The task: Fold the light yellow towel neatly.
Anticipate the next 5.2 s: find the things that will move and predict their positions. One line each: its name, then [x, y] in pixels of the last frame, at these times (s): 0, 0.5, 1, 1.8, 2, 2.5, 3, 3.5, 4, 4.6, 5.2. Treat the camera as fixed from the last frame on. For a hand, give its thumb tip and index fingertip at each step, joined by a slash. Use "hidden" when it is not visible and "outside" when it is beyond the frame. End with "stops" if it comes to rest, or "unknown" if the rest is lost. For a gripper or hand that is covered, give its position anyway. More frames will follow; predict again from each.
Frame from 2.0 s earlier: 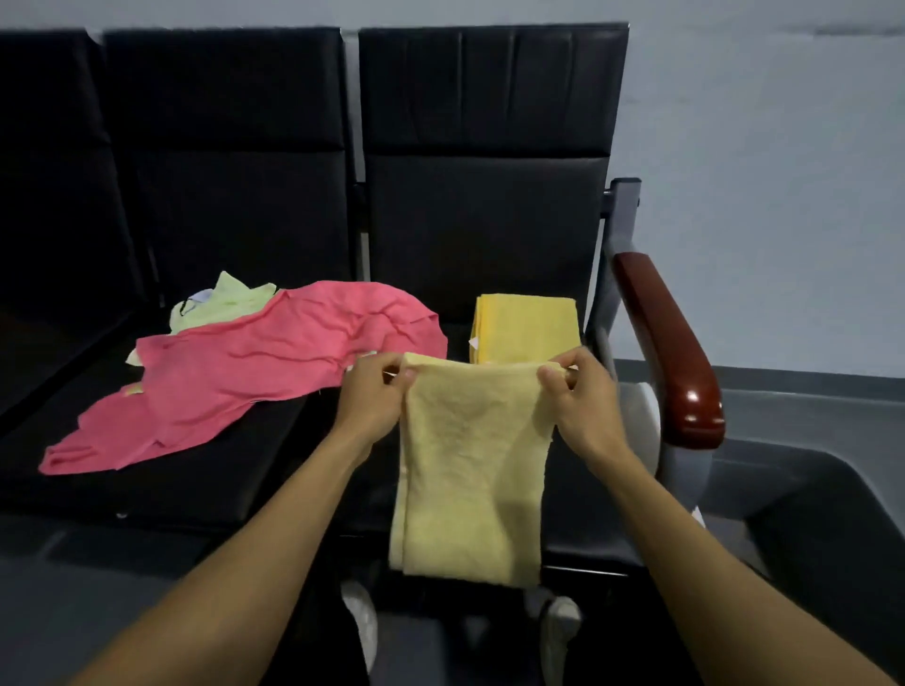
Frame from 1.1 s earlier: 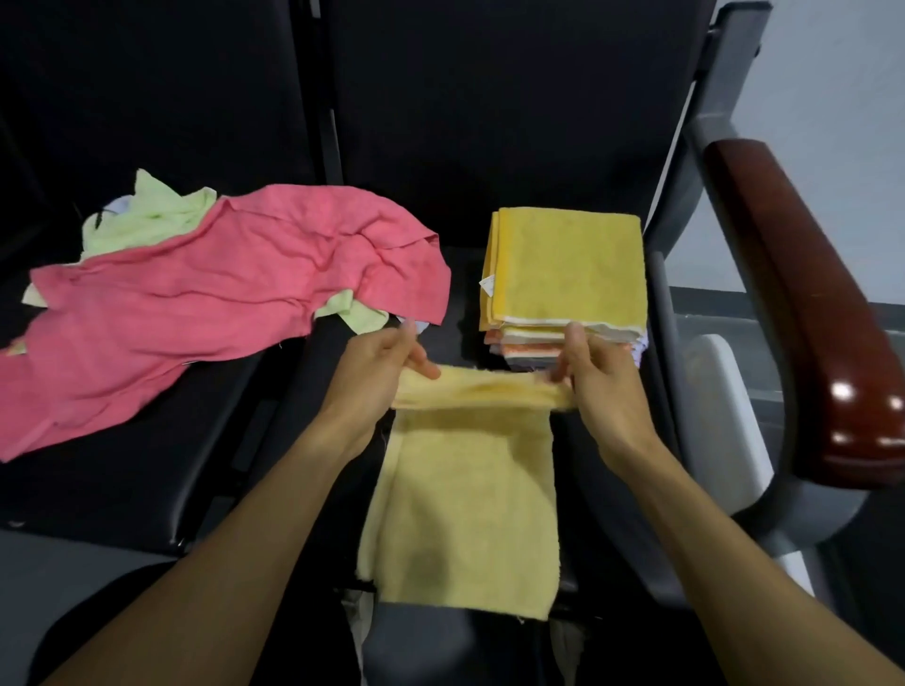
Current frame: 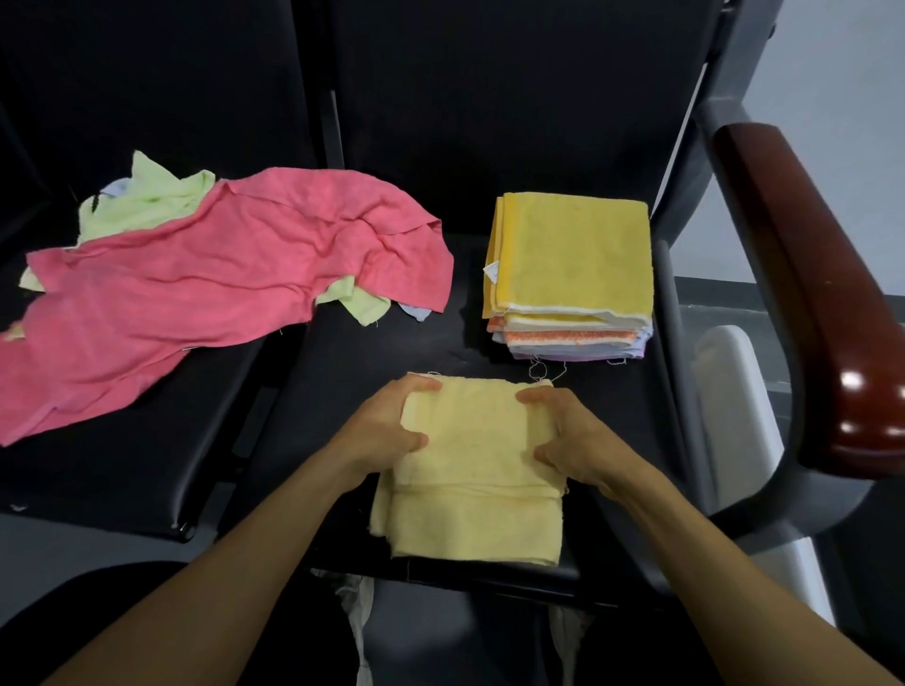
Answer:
light yellow towel: [475, 470] [479, 444] [487, 436] [480, 436] [487, 460] [485, 466] [510, 423] [541, 279] [552, 251] [564, 265] [549, 269]
stack of folded towels: [570, 274] [570, 274] [570, 274] [570, 274] [570, 274] [570, 274] [570, 274] [570, 274] [570, 274] [575, 330] [561, 345]
left hand: [422, 440]/[442, 386] [417, 424]/[433, 374] [437, 447]/[430, 385] [471, 432]/[448, 376] [463, 422]/[455, 376] [436, 415]/[421, 396] [461, 403]/[458, 348] [513, 268]/[509, 197] [533, 206]/[521, 179] [538, 228]/[497, 206] [528, 239]/[529, 270]
right hand: [537, 452]/[518, 396] [540, 439]/[525, 380] [559, 432]/[539, 390] [487, 422]/[512, 375] [516, 411]/[518, 374] [527, 416]/[532, 386] [569, 368]/[595, 356] [605, 277]/[616, 195] [586, 203]/[596, 173] [610, 237]/[658, 222] [595, 248]/[601, 270]

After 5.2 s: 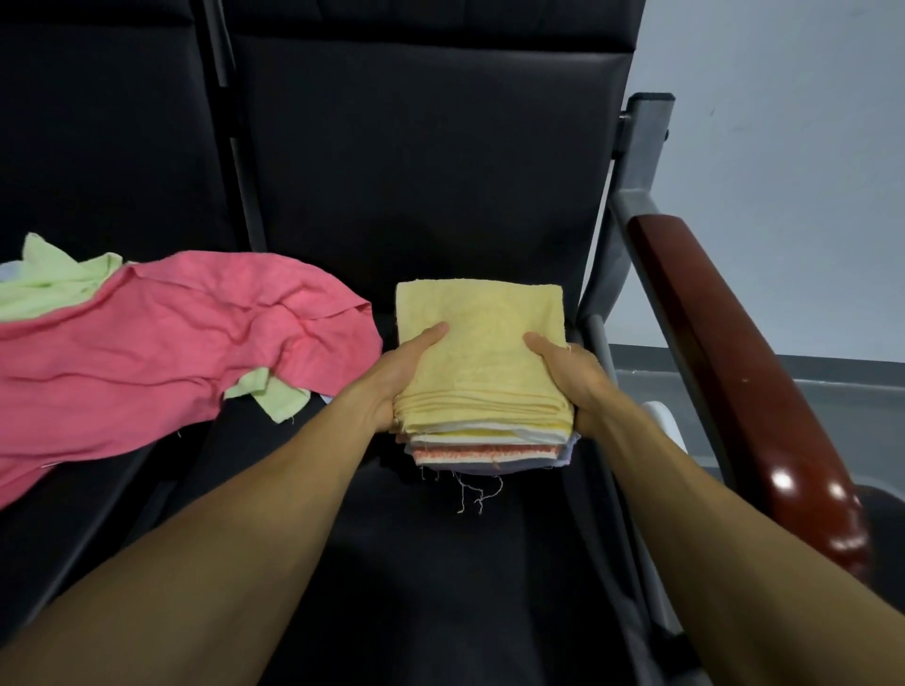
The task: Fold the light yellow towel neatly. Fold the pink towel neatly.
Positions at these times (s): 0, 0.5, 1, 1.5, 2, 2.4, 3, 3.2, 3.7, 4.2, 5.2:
light yellow towel: [482, 351] [509, 247] outside outside outside outside outside stops
stack of folded towels: [489, 444] [515, 403] outside outside outside outside outside outside outside hidden hidden
left hand: [452, 327]/[458, 357] [462, 202]/[453, 248] outside/[900, 269] outside outside outside outside outside outside [358, 363]/[376, 363] [296, 439]/[296, 396]
right hand: [523, 334]/[533, 353] [589, 213]/[587, 244] outside outside outside outside outside outside outside [493, 356]/[474, 339] [331, 403]/[333, 397]

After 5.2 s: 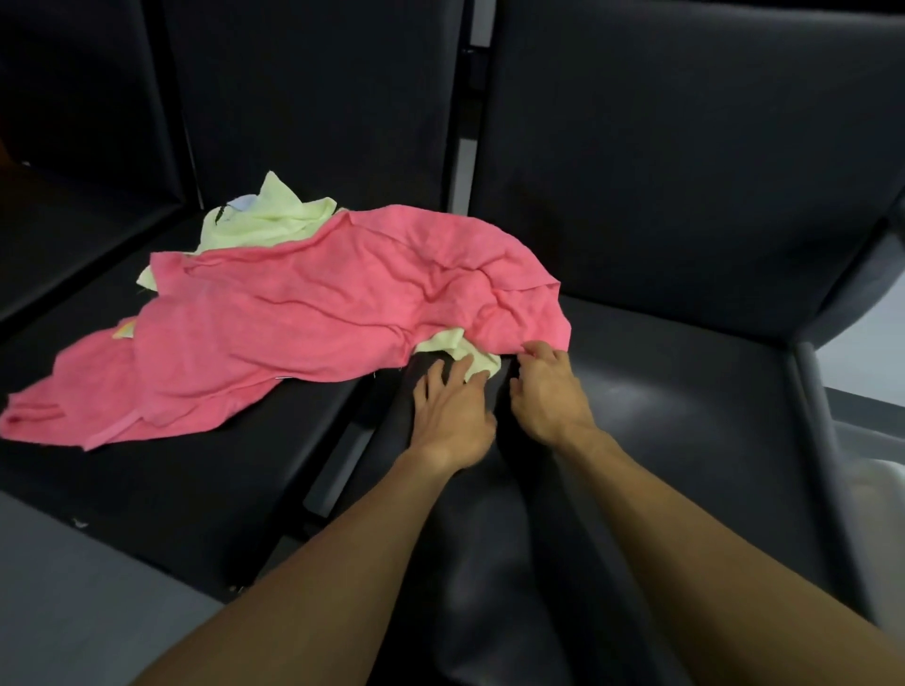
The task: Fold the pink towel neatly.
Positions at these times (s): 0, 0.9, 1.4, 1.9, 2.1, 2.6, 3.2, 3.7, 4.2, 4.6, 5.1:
pink towel: [346, 304] [345, 294] [322, 304] [292, 333] [301, 336] [340, 357] [546, 449] [605, 472] [675, 493] [653, 509] [658, 533]
left hand: [484, 406]/[485, 363] [491, 371]/[477, 315] [484, 373]/[455, 302] [447, 331]/[404, 296] [420, 373]/[394, 304] [433, 332]/[393, 322] [646, 386]/[641, 367] [636, 512]/[670, 455] [638, 468]/[673, 458] [598, 405]/[564, 441] [622, 430]/[625, 421]
right hand: [520, 379]/[517, 373] [545, 331]/[539, 351] [502, 346]/[504, 377] [453, 355]/[492, 365] [478, 376]/[513, 389] [482, 400]/[496, 383] [629, 452]/[622, 434] [654, 455]/[653, 438] [696, 391]/[654, 419] [701, 449]/[693, 475] [687, 449]/[684, 454]

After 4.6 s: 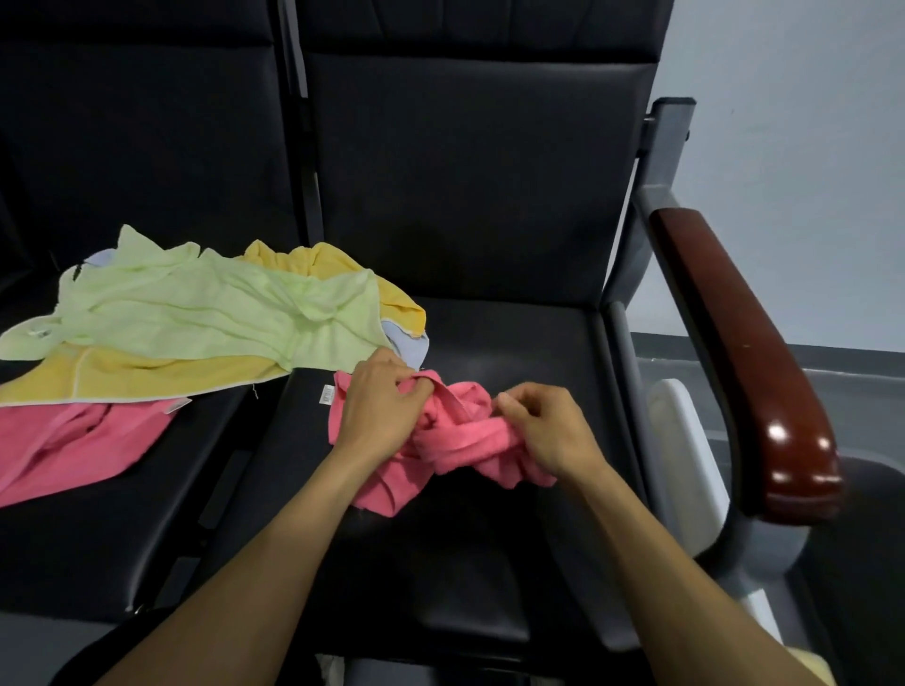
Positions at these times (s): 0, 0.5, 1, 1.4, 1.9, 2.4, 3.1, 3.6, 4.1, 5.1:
pink towel: [441, 438] [448, 461] [460, 458] [454, 462] [449, 462] [453, 460] [453, 452] [453, 442] [457, 447] [464, 440]
left hand: [423, 377]/[398, 409] [443, 392]/[443, 384] [470, 390]/[472, 385] [464, 392]/[459, 405] [440, 391]/[448, 390] [440, 375]/[441, 376] [444, 378]/[455, 397] [434, 357]/[447, 364] [437, 354]/[443, 372] [454, 399]/[444, 372]
right hand: [497, 393]/[494, 413] [495, 396]/[489, 400] [481, 376]/[490, 386] [471, 358]/[467, 382] [449, 379]/[454, 398] [445, 384]/[455, 402] [462, 365]/[452, 387] [446, 389]/[450, 403] [440, 406]/[442, 391] [481, 383]/[463, 382]

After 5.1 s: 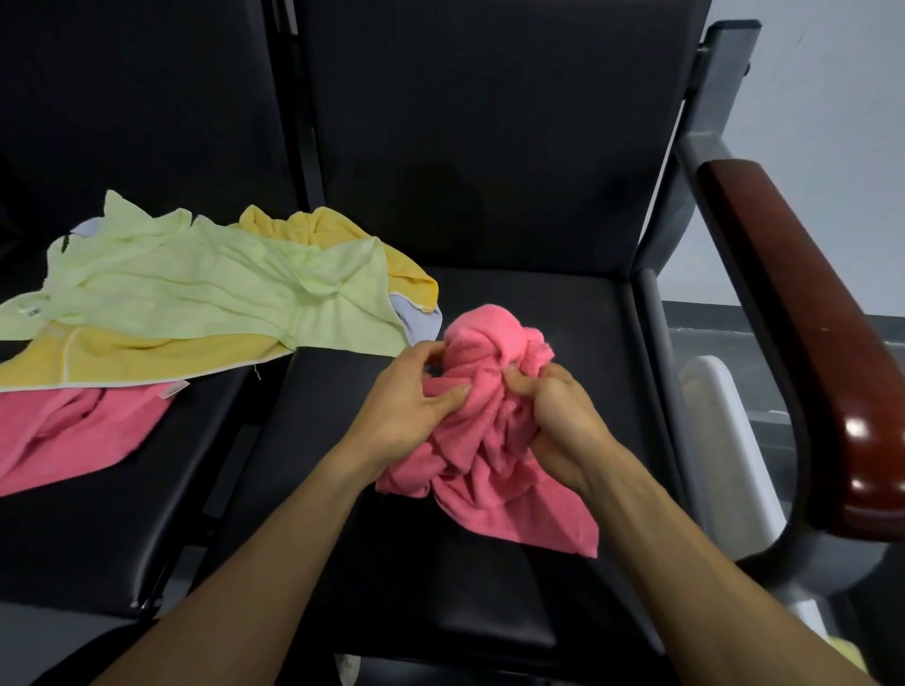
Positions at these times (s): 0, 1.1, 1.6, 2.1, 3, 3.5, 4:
pink towel: [484, 431] [476, 442] [472, 458] [473, 456] [478, 448] [479, 456] [474, 457]
left hand: [471, 387]/[460, 355] [475, 378]/[456, 377] [476, 400]/[459, 387] [466, 376]/[465, 372] [453, 360]/[463, 333] [459, 370]/[477, 365] [457, 361]/[476, 346]
right hand: [502, 369]/[482, 368] [491, 380]/[496, 344] [477, 377]/[485, 381] [470, 380]/[473, 328] [496, 365]/[513, 336] [503, 354]/[484, 359] [464, 370]/[491, 386]

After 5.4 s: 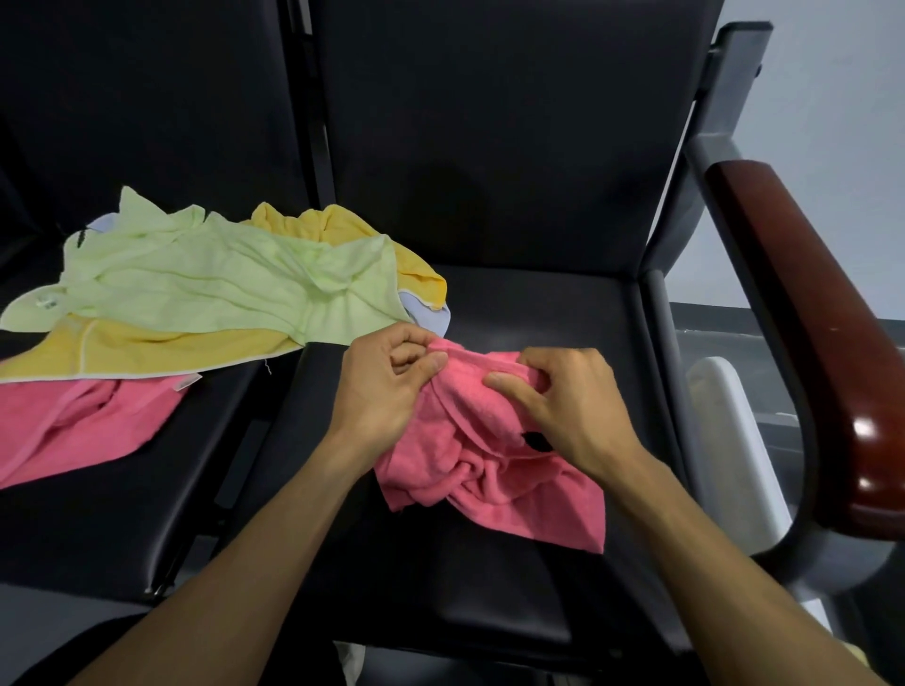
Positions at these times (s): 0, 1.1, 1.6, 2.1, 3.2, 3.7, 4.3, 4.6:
pink towel: [481, 446] [448, 432] [446, 431] [447, 431] [441, 426] [441, 413] [433, 382] [454, 374]
left hand: [443, 355]/[443, 349] [347, 355]/[352, 353] [333, 354]/[336, 353] [327, 354]/[327, 352] [297, 348]/[302, 345] [292, 331]/[295, 330] [97, 155]/[115, 144] outside/[31, 101]
right hand: [488, 370]/[522, 395] [598, 385]/[581, 370] [576, 362]/[576, 394] [626, 403]/[608, 386] [597, 397]/[610, 396] [608, 362]/[611, 347] outside/[882, 169] outside

